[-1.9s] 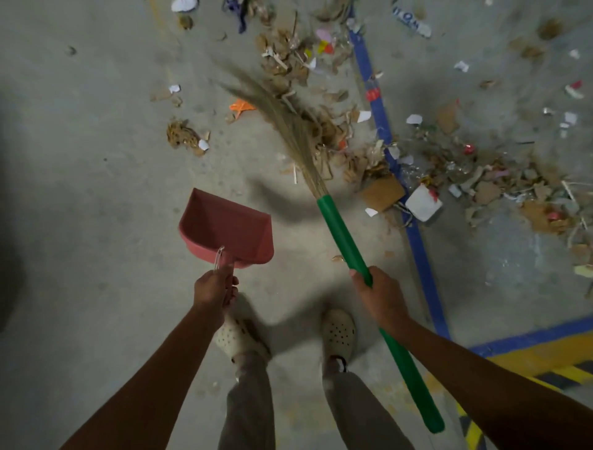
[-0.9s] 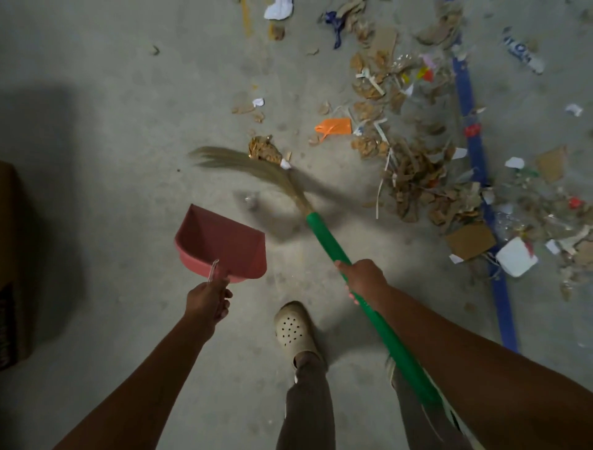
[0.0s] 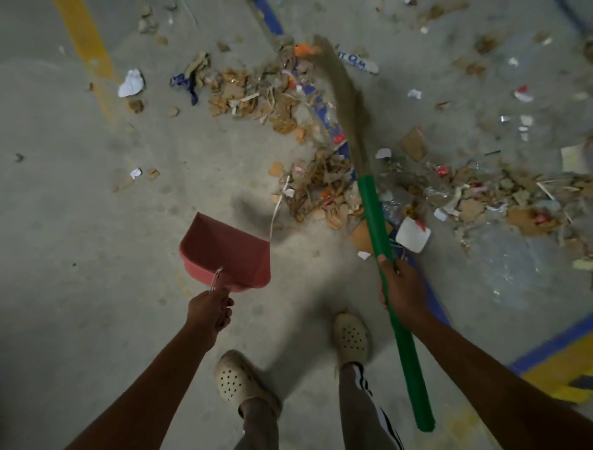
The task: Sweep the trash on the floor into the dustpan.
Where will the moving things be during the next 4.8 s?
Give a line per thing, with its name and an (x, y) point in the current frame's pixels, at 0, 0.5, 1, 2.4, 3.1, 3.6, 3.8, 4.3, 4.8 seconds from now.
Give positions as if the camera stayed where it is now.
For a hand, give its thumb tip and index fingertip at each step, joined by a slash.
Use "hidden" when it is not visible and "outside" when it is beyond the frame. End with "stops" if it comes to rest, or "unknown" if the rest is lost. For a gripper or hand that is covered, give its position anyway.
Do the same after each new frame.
red plastic dustpan: (225, 254) (264, 280) (313, 235) (292, 261) (327, 237) (427, 257) (448, 265) (441, 257) (389, 250)
grass broom with green handle: (371, 204) (367, 289) (477, 217) (376, 303) (453, 280) (533, 391) (526, 355) (518, 278) (529, 306)
white square plastic container: (412, 235) (412, 235) (412, 235) (403, 199) (354, 95) stops
left hand: (230, 291)/(228, 298) (268, 293)/(269, 314) (310, 268)/(311, 275) (280, 292)/(280, 300) (307, 274)/(305, 285) (405, 286)/(407, 294) (427, 291)/(429, 299) (423, 287)/(425, 294) (373, 287)/(374, 293)
right hand: (382, 256)/(382, 277) (395, 323)/(408, 338) (475, 244)/(468, 268) (364, 324)/(354, 339) (440, 314)/(429, 327) (511, 387)/(490, 394) (508, 365)/(488, 377) (514, 312)/(509, 327) (524, 351)/(521, 367)

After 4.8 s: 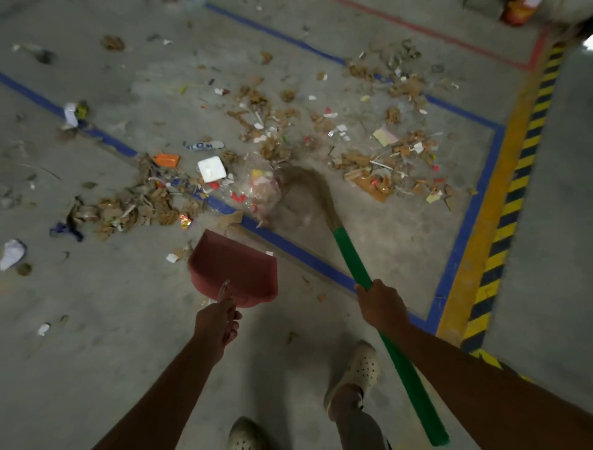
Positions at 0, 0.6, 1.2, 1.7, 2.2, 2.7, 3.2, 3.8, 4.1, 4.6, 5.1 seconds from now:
red plastic dustpan: (233, 270) (208, 336) (150, 356) (155, 384) (121, 386) (118, 381) (128, 388) (108, 364) (139, 351) (176, 239) (175, 223)
grass broom with green handle: (348, 252) (348, 376) (238, 295) (311, 389) (205, 375) (268, 393) (196, 349) (205, 298) (267, 285) (262, 174) (243, 148)
white square plastic container: (211, 169) (211, 169) (211, 169) (211, 169) (211, 169) (211, 169) (211, 169) (211, 169) (211, 169) (190, 135) (152, 115)
square brown cardboard scrap: (227, 259) (227, 259) (227, 259) (227, 259) (227, 259) (227, 259) (227, 259) (227, 259) (227, 259) (234, 195) (241, 129)
left hand: (236, 301)/(239, 306) (207, 367)/(210, 365) (157, 388)/(161, 397) (162, 413)/(164, 421) (131, 410)/(135, 422) (126, 416)/(129, 426) (137, 421)/(140, 431) (123, 389)/(128, 400) (154, 365)/(159, 372) (189, 257)/(194, 259) (190, 244)/(196, 246)
right hand: (358, 284)/(370, 295) (336, 398)/(336, 421) (239, 332)/(251, 345) (298, 423)/(299, 445) (199, 400)/(198, 421) (242, 429)/(243, 442) (193, 380)/(197, 401) (243, 321)/(254, 328) (289, 288)/(302, 286) (272, 184)/(285, 196) (260, 164)/(272, 175)

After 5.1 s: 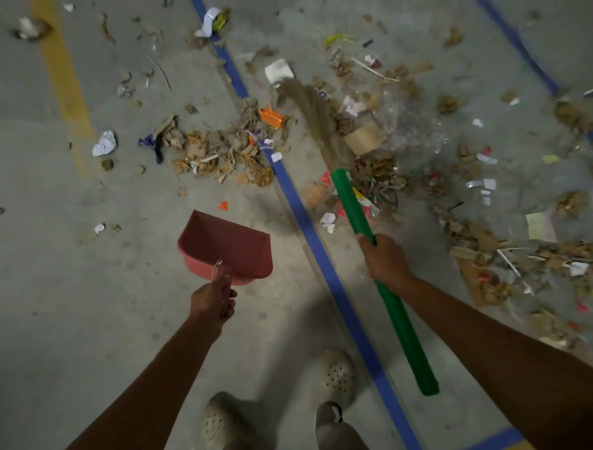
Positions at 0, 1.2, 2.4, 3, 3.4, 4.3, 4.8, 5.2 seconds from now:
red plastic dustpan: (225, 249) (176, 249) (234, 213) (211, 192) (144, 235) (72, 318) (148, 210) (166, 157)
grass broom with green handle: (349, 199) (282, 210) (326, 196) (321, 143) (224, 186) (174, 241) (268, 138) (276, 111)
white square plastic container: (279, 72) (276, 54) stops
orange plastic piece: (271, 118) (271, 118) (271, 118) (271, 118) (271, 118) (271, 118) (291, 69) (293, 66)
dark blue scrap: (151, 145) (151, 145) (151, 145) (151, 145) (151, 145) (151, 145) (173, 120) (172, 121)
left hand: (228, 281)/(232, 289) (185, 271)/(188, 278) (236, 233)/(239, 238) (216, 219)/(220, 225) (154, 259)/(158, 266) (89, 336)/(94, 339) (157, 231)/(160, 236) (170, 181)/(173, 186)
right hand: (358, 233)/(363, 253) (295, 226)/(304, 243) (343, 213)/(353, 230) (334, 178)/(338, 192) (248, 213)/(262, 227) (184, 258)/(204, 266) (273, 163)/(281, 181) (279, 150)/(282, 166)

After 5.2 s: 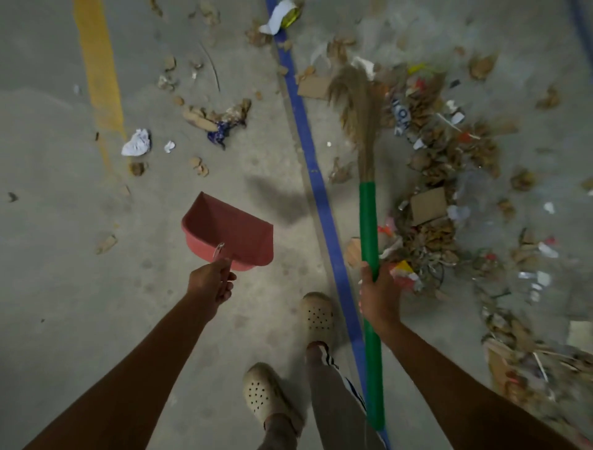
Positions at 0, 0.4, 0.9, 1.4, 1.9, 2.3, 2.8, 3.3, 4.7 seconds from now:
red plastic dustpan: (228, 233) (195, 235) (89, 291) (105, 272) (63, 288) (30, 336) (38, 297) outside outside
grass broom with green handle: (368, 209) (289, 199) (122, 260) (245, 204) (144, 219) (105, 303) (215, 212) (24, 251) (38, 109)
crumpled white paper: (136, 143) (136, 143) (136, 143) (188, 65) (210, 49) stops
dark blue scrap: (220, 134) (220, 134) (220, 134) (285, 80) (316, 60) stops
left hand: (228, 263)/(231, 272) (202, 264)/(207, 274) (101, 315)/(106, 325) (114, 295)/(119, 306) (82, 314)/(87, 319) (52, 355)/(55, 359) (55, 321)/(56, 328) outside outside
right hand: (363, 260)/(362, 278) (289, 256)/(305, 267) (150, 283)/(171, 285) (241, 225)/(243, 241) (166, 263)/(176, 278) (128, 320)/(151, 319) (212, 238)/(210, 258) (46, 294)/(59, 303) (52, 152)/(66, 165)

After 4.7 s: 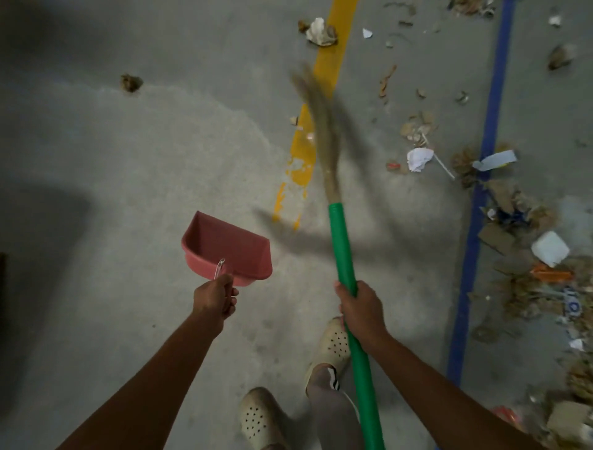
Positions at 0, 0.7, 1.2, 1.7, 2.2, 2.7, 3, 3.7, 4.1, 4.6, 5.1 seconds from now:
red plastic dustpan: (227, 250) (252, 246) (186, 337) (178, 410) (271, 386) (256, 330) (161, 287) (74, 191) (89, 137) (45, 95) (81, 79)
grass broom with green handle: (339, 232) (464, 267) (361, 342) (307, 420) (535, 448) (401, 364) (273, 297) (161, 161) (144, 116) (130, 109) (213, 90)
crumpled white paper: (419, 159) (485, 134) (500, 127) stops
crumpled brown paper ball: (132, 83) (132, 83) (132, 83) (132, 83) (132, 83) (132, 83) (132, 83) (132, 83) (132, 83) (134, 71) (231, 27)
left hand: (230, 279)/(234, 287) (251, 276)/(255, 284) (189, 373)/(194, 385) (185, 442)/outside (267, 425)/(270, 438) (253, 366)/(258, 377) (167, 318)/(171, 327) (81, 214)/(87, 226) (98, 158)/(104, 167) (50, 118)/(55, 123) (78, 104)/(82, 110)
right hand: (337, 281)/(341, 297) (440, 285)/(432, 297) (355, 408)/(359, 426) outside outside (399, 425)/(401, 440) (291, 352)/(302, 366) (182, 199)/(193, 207) (161, 143)/(174, 152) (131, 130)/(135, 142) (195, 114)/(188, 130)

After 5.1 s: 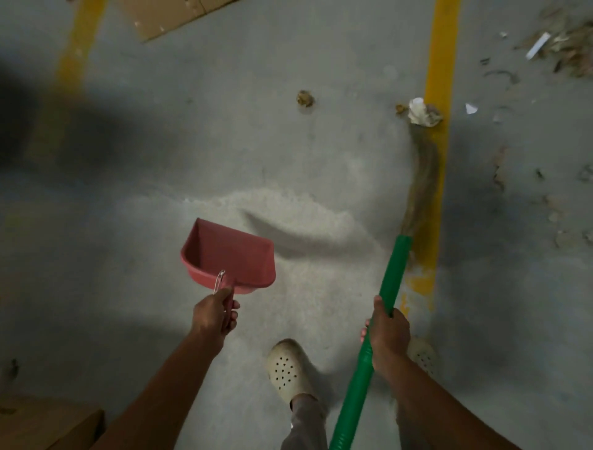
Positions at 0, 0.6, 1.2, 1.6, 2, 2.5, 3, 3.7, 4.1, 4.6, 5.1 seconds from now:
red plastic dustpan: (228, 257) (344, 269) (494, 240) (454, 207) (304, 178) (293, 144) (370, 141) (539, 136) (575, 109) (496, 38) (505, 6)
grass broom with green handle: (397, 264) (454, 317) outside (582, 242) (376, 165) (428, 157) (459, 166) outside outside (577, 77) (575, 85)
crumpled brown paper ball: (305, 98) (305, 98) (305, 98) (305, 98) (352, 76) (419, 45) (496, 47) (496, 47) (496, 47) (525, 13) outside
crumpled off-white paper wad: (423, 112) (423, 112) (423, 112) (423, 112) (423, 112) (435, 83) (533, 62) outside outside stops
left hand: (229, 290)/(236, 300) (341, 300)/(344, 310) (481, 275)/(484, 284) (448, 240)/(449, 255) (306, 200)/(308, 218) (292, 172)/(294, 183) (363, 165)/(362, 177) (523, 159)/(524, 167) (554, 136)/(559, 143) (483, 58)/(484, 67) (490, 28)/(491, 34)
right hand: (379, 297)/(371, 316) (453, 360)/(456, 377) outside (590, 304)/outside (388, 212)/(397, 229) (416, 172)/(408, 186) (454, 204)/(453, 222) outside outside (579, 106)/(570, 126) (565, 99)/(555, 114)

